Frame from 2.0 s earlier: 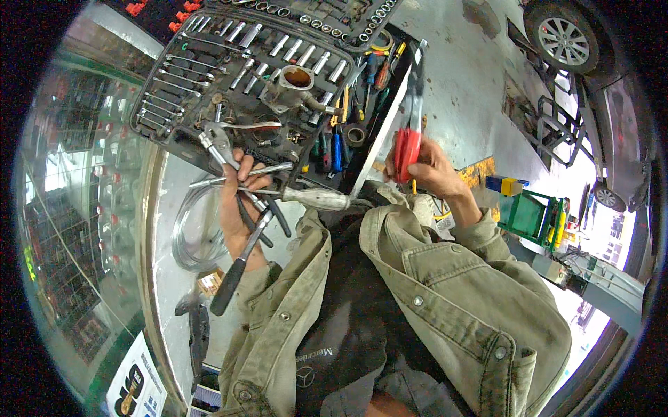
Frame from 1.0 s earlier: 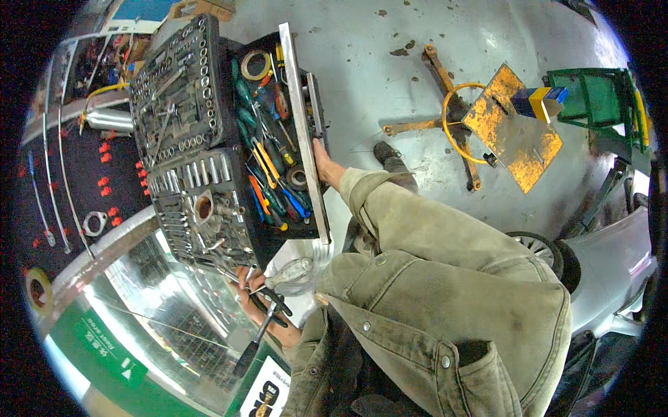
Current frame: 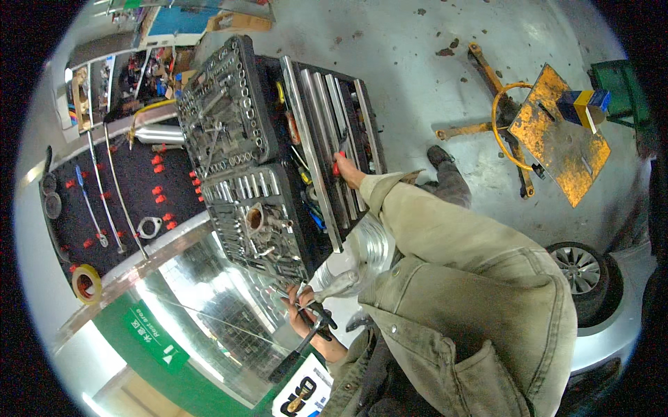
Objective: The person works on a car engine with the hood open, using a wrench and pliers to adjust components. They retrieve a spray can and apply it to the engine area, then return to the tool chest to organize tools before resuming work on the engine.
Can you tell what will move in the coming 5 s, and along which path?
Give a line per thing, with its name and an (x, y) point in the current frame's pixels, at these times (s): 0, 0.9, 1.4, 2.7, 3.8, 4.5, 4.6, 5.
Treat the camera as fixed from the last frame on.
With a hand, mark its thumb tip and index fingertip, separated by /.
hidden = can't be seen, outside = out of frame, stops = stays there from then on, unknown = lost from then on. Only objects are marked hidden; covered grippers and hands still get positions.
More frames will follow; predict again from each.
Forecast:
red-handled pliers: (339, 157) (381, 158) (327, 164) (350, 153) (377, 146) (347, 213) (319, 244) (319, 244)
black-handled ratchet wrench with extension: (309, 336) (342, 302) (337, 316) (313, 311) (338, 320) (361, 302) (362, 304) (370, 294)
clear-handled screwdriver: (334, 286) (379, 253) (373, 263) (344, 263) (373, 281) (383, 269) (381, 274) (359, 276)
black-handled pliers: (313, 311) (326, 265) (327, 283) (319, 282) (327, 288) (341, 272) (342, 272) (353, 273)
chrome socket extension bar: hidden (322, 259) (320, 271) hidden (317, 276) (336, 262) (337, 264) (340, 255)
tool chest drawer of assorted tools: (332, 149) (378, 133) (367, 134) (324, 154) hidden hidden hidden hidden
tool chest drawer of pliers: (319, 149) hidden hidden hidden (340, 147) (339, 167) stops
left hand: (281, 300)/(287, 292) (307, 255)/(313, 247) (302, 270)/(308, 264) (284, 257)/(291, 251) (294, 278)/(301, 266) (326, 257)/(330, 246) (330, 258)/(333, 248) (334, 253)/(338, 242)
right hand: (335, 152)/(334, 163) (395, 160)/(406, 155) (328, 155)/(330, 165) (340, 166)/(343, 167) (374, 150)/(372, 161) (390, 194)/(397, 173) (383, 222)/(387, 198) (366, 274)/(361, 251)

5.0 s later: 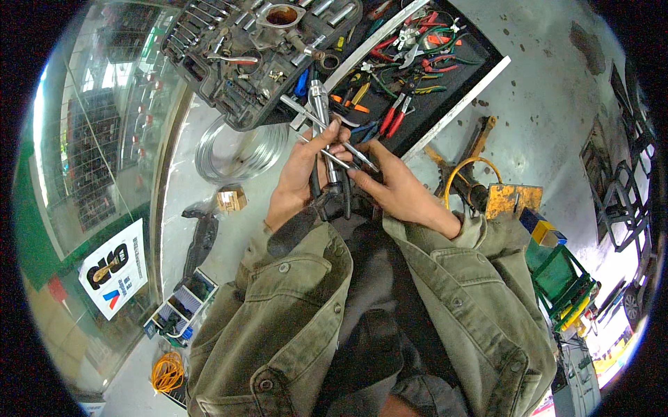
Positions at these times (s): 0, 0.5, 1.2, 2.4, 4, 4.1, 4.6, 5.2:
black-handled ratchet wrench with extension: (326, 198) (330, 199) (323, 201) (318, 212) (358, 205) (358, 207) (352, 205) (326, 195)
clear-handled screwdriver: (353, 171) (361, 159) (396, 140) (342, 50) stops
black-handled pliers: (326, 162) (327, 157) (322, 159) (316, 159) (353, 133) (355, 122) (403, 54) (403, 54)
chrome socket extension bar: (331, 133) (332, 131) (332, 136) (322, 143) (393, 90) (401, 85) (426, 83) (451, 110)
left hand: (331, 126)/(341, 120) (325, 126)/(341, 119) (314, 126)/(327, 123) (314, 137)/(326, 136) (361, 142)/(377, 142) (364, 144)/(380, 144) (361, 150)/(368, 152) (317, 135)/(324, 139)
right hand: (352, 175)/(360, 150) (360, 162)/(362, 146) (383, 152)/(379, 146) (427, 117)/(451, 111) (386, 135)/(391, 125) (392, 127)/(398, 119) (420, 112)/(426, 110) (433, 119)/(433, 129)

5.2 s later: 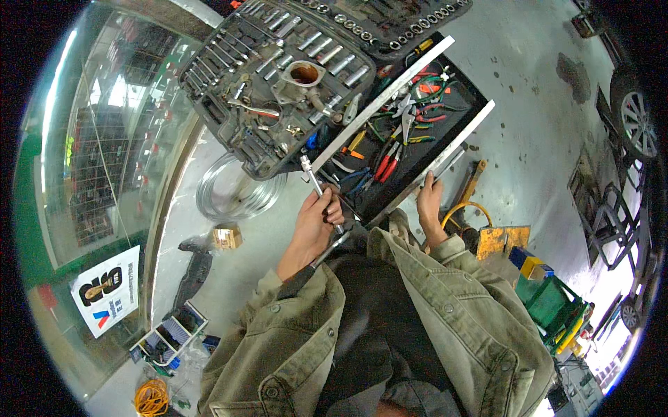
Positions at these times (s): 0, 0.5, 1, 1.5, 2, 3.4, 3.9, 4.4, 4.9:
black-handled ratchet wrench with extension: (335, 244) (323, 239) (253, 241) (228, 234) (199, 221) (173, 367) (186, 387) (222, 406) (229, 411)
chrome socket extension bar: (447, 166) (408, 140) (211, 118) (222, 95) (176, 121) hidden hidden hidden hidden
tool chest drawer of pliers: (409, 136) (393, 122) hidden hidden hidden hidden hidden hidden hidden
left hand: (329, 189)/(335, 193) (314, 180)/(323, 187) (229, 188)/(240, 190) (197, 202)/(205, 198) (164, 224)/(168, 213) (187, 377)/(183, 372) (203, 391)/(202, 387) (231, 401)/(229, 402) (233, 400)/(232, 401)
right hand: (429, 172)/(429, 180) (409, 147)/(400, 148) (274, 115)/(284, 110) (276, 87)/(272, 74) (204, 221)/(209, 223) (177, 370)/(177, 370) (191, 389)/(190, 387) (221, 408)/(224, 409) (227, 411)/(229, 410)

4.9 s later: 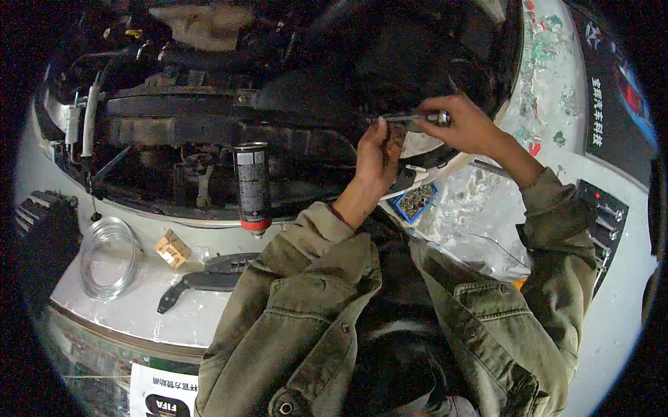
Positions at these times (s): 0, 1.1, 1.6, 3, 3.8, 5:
black-handled ratchet wrench with extension: (436, 118) (408, 112) (399, 107) (408, 104) (404, 100) (429, 169)
left hand: (378, 120)/(391, 124) (368, 112)/(380, 111) (368, 104)/(377, 108) (364, 102)/(379, 105) (370, 101)/(380, 104) (237, 112)/(242, 85)
right hand: (419, 124)/(420, 117) (410, 125)/(413, 106) (404, 114)/(409, 100) (412, 102)/(412, 93) (409, 113)/(415, 108) (414, 175)/(416, 166)

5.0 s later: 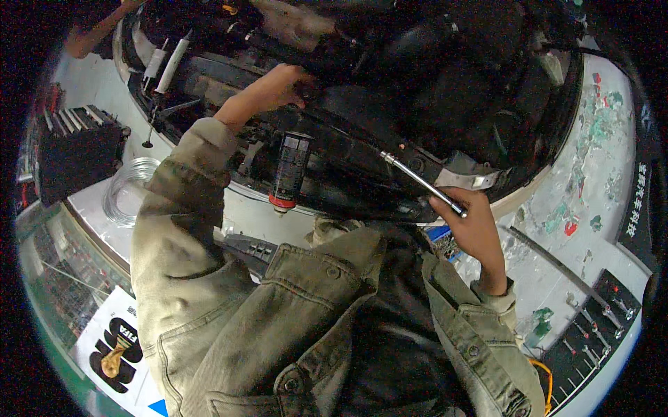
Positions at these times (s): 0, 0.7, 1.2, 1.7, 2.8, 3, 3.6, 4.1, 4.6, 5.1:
black-handled ratchet wrench with extension: (449, 201) (435, 195) (433, 208) (431, 191) (370, 53) (336, 45) (323, 53) stops
left hand: (300, 105)/(311, 84) (309, 95)/(309, 82) (300, 105)/(312, 87) (300, 103)/(312, 84) (269, 91)/(277, 72) (349, 209)/(354, 180) (380, 125)/(330, 106) (369, 108)/(321, 94) (373, 122)/(332, 96) (367, 113)/(326, 94)
right hand: (432, 201)/(438, 196) (419, 192)/(422, 188) (418, 206)/(426, 199) (414, 190)/(423, 182) (357, 78)/(377, 55) (332, 79)/(346, 48) (328, 84)/(325, 55) (328, 82)/(326, 59) (326, 87)/(324, 66) (327, 85)/(328, 66)

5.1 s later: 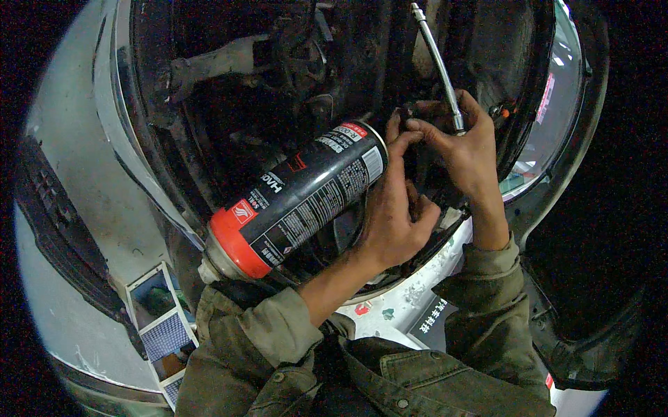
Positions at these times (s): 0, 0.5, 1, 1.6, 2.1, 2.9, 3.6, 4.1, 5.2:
black-handled ratchet wrench with extension: (454, 109) (517, 159) (516, 183) (509, 153) (492, 156) (478, 137) (490, 162) (507, 159) (508, 147)
left hand: (426, 200)/(410, 131) (418, 201)/(407, 134) (416, 192)/(406, 133) (412, 186)/(404, 123) (433, 217)/(443, 163) (425, 241)/(442, 214) (338, 267)/(342, 256) (333, 287)/(336, 273) (350, 289)/(353, 276)
right hand: (414, 120)/(431, 107) (514, 162)/(513, 150) (502, 177)/(496, 158) (505, 154)/(504, 143) (490, 163)/(480, 142) (474, 159)/(468, 130) (482, 156)/(484, 133) (502, 162)/(499, 136) (496, 121)/(478, 125)

